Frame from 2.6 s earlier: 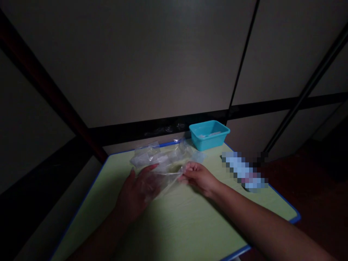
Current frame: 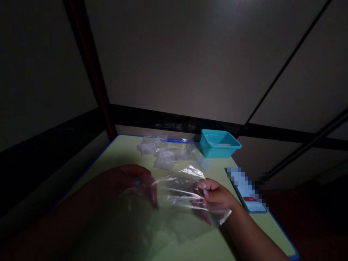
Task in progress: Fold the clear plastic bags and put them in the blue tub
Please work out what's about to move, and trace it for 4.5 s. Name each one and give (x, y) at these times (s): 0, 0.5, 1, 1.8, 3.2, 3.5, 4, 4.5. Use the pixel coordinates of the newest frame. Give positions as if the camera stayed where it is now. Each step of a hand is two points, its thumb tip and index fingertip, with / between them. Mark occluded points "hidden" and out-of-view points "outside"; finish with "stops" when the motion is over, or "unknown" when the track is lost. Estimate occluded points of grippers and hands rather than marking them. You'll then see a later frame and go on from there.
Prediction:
clear plastic glove-shaped bag: (171, 203) (166, 208) (165, 203) (170, 202) (164, 206) stops
left hand: (142, 181)/(149, 189) (158, 169)/(156, 164) (168, 218)/(176, 183) (159, 169)/(158, 155) (161, 175)/(160, 177) (163, 197)/(161, 200) (160, 177)/(165, 168) (162, 191)/(168, 171)
right hand: (204, 197)/(200, 201) (190, 186)/(191, 191) (193, 174)/(198, 161) (203, 172)/(216, 151) (169, 202)/(170, 178) (169, 203)/(170, 177) (170, 203)/(171, 178) (172, 194)/(172, 171)

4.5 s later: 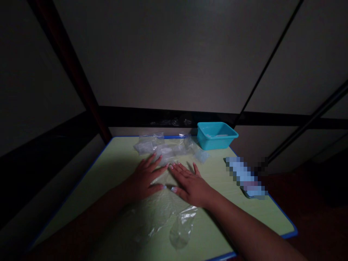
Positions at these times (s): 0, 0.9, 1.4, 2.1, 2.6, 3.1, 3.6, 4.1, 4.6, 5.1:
clear plastic glove-shaped bag: (165, 201) (169, 197) (166, 194) (170, 189) (172, 189) (170, 193) (172, 193) (172, 195) stops
left hand: (162, 188)/(167, 168) (168, 204)/(174, 174) outside/(182, 229) (178, 196)/(174, 206) (177, 192)/(170, 201) (179, 209)/(188, 203) (178, 209)/(185, 202) (179, 201)/(185, 179) (174, 200)/(187, 186) (172, 185)/(181, 172)
right hand: (172, 190)/(170, 167) (190, 198)/(184, 165) (186, 199)/(184, 165) (190, 197)/(186, 163) (194, 206)/(195, 201) (197, 206)/(197, 203) (199, 209)/(198, 205) (194, 201)/(192, 189) (189, 241)/(189, 201) (191, 237)/(193, 199)

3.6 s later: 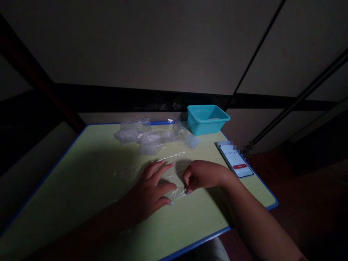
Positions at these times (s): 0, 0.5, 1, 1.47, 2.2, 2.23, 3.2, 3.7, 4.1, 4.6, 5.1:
clear plastic glove-shaped bag: (162, 181) (160, 185) (159, 186) (159, 189) (156, 188) (155, 188) (162, 191) (161, 183) (164, 174) (163, 180) (167, 180)
left hand: (168, 197)/(175, 189) (168, 189)/(175, 167) (164, 189)/(177, 173) (160, 175)/(170, 160) (144, 157)/(146, 145) (145, 157)/(146, 145) (167, 193)/(178, 174) (169, 205)/(181, 180) (155, 192)/(174, 180) (156, 184)/(168, 167) (157, 187)/(160, 178)
right hand: (190, 195)/(189, 191) (184, 189)/(182, 176) (179, 227)/(179, 189) (181, 224)/(183, 186) (171, 233)/(169, 192) (172, 237)/(168, 195) (185, 229)/(178, 200) (184, 217)/(179, 208) (185, 184)/(186, 188) (182, 170)/(177, 175) (186, 182)/(174, 181)

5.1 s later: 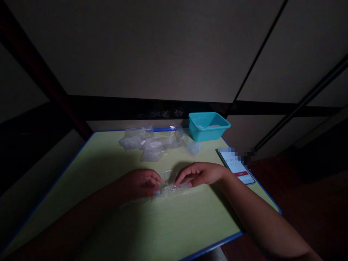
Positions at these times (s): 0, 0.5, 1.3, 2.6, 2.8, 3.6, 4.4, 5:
clear plastic glove-shaped bag: (169, 188) (164, 188) (170, 185) (175, 181) (174, 181) (174, 181) (173, 180) (175, 186)
left hand: (159, 194)/(162, 185) (157, 193)/(151, 197) (156, 184)/(145, 192) (167, 206)/(177, 184) (165, 200)/(175, 181) (164, 203)/(175, 182) (167, 210)/(179, 189) (172, 200)/(176, 182)
right hand: (188, 190)/(176, 188) (191, 197)/(175, 185) (193, 173)/(190, 173) (191, 171)/(192, 173) (192, 171)/(192, 172) (197, 168)/(199, 170) (190, 209)/(196, 181) (188, 195)/(186, 173)

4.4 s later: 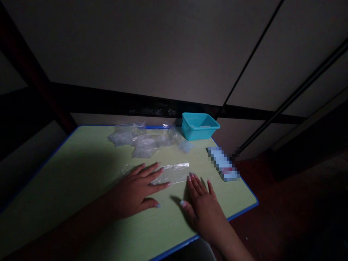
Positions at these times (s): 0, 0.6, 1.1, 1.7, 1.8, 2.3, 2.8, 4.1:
clear plastic glove-shaped bag: (165, 176) (166, 182) (170, 181) (169, 179) (168, 179) (167, 179) (170, 180) (170, 181)
left hand: (157, 205)/(170, 185) (164, 194)/(168, 178) (160, 201)/(160, 197) (149, 188)/(146, 194) (149, 188)/(146, 193) (142, 187)/(146, 191) (154, 189)/(148, 194) (154, 175)/(151, 174)
right hand: (180, 203)/(187, 178) (179, 190)/(177, 170) (188, 183)/(187, 165) (180, 184)/(186, 162) (179, 184)/(186, 162) unknown

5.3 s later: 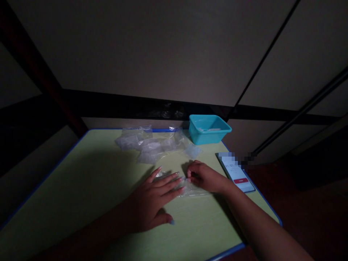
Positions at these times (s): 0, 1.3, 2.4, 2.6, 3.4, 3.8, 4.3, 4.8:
left hand: (174, 224)/(187, 192) (167, 218)/(179, 194) (167, 222)/(181, 203) (166, 222)/(181, 203) (166, 222)/(181, 203) (167, 222)/(181, 197) stops
right hand: (190, 179)/(190, 181) (203, 189)/(203, 169) (210, 170)/(211, 172) (210, 169)/(213, 174) (207, 172)/(208, 174) (207, 172)/(210, 177) (210, 171)/(213, 177) (212, 171)/(209, 161)

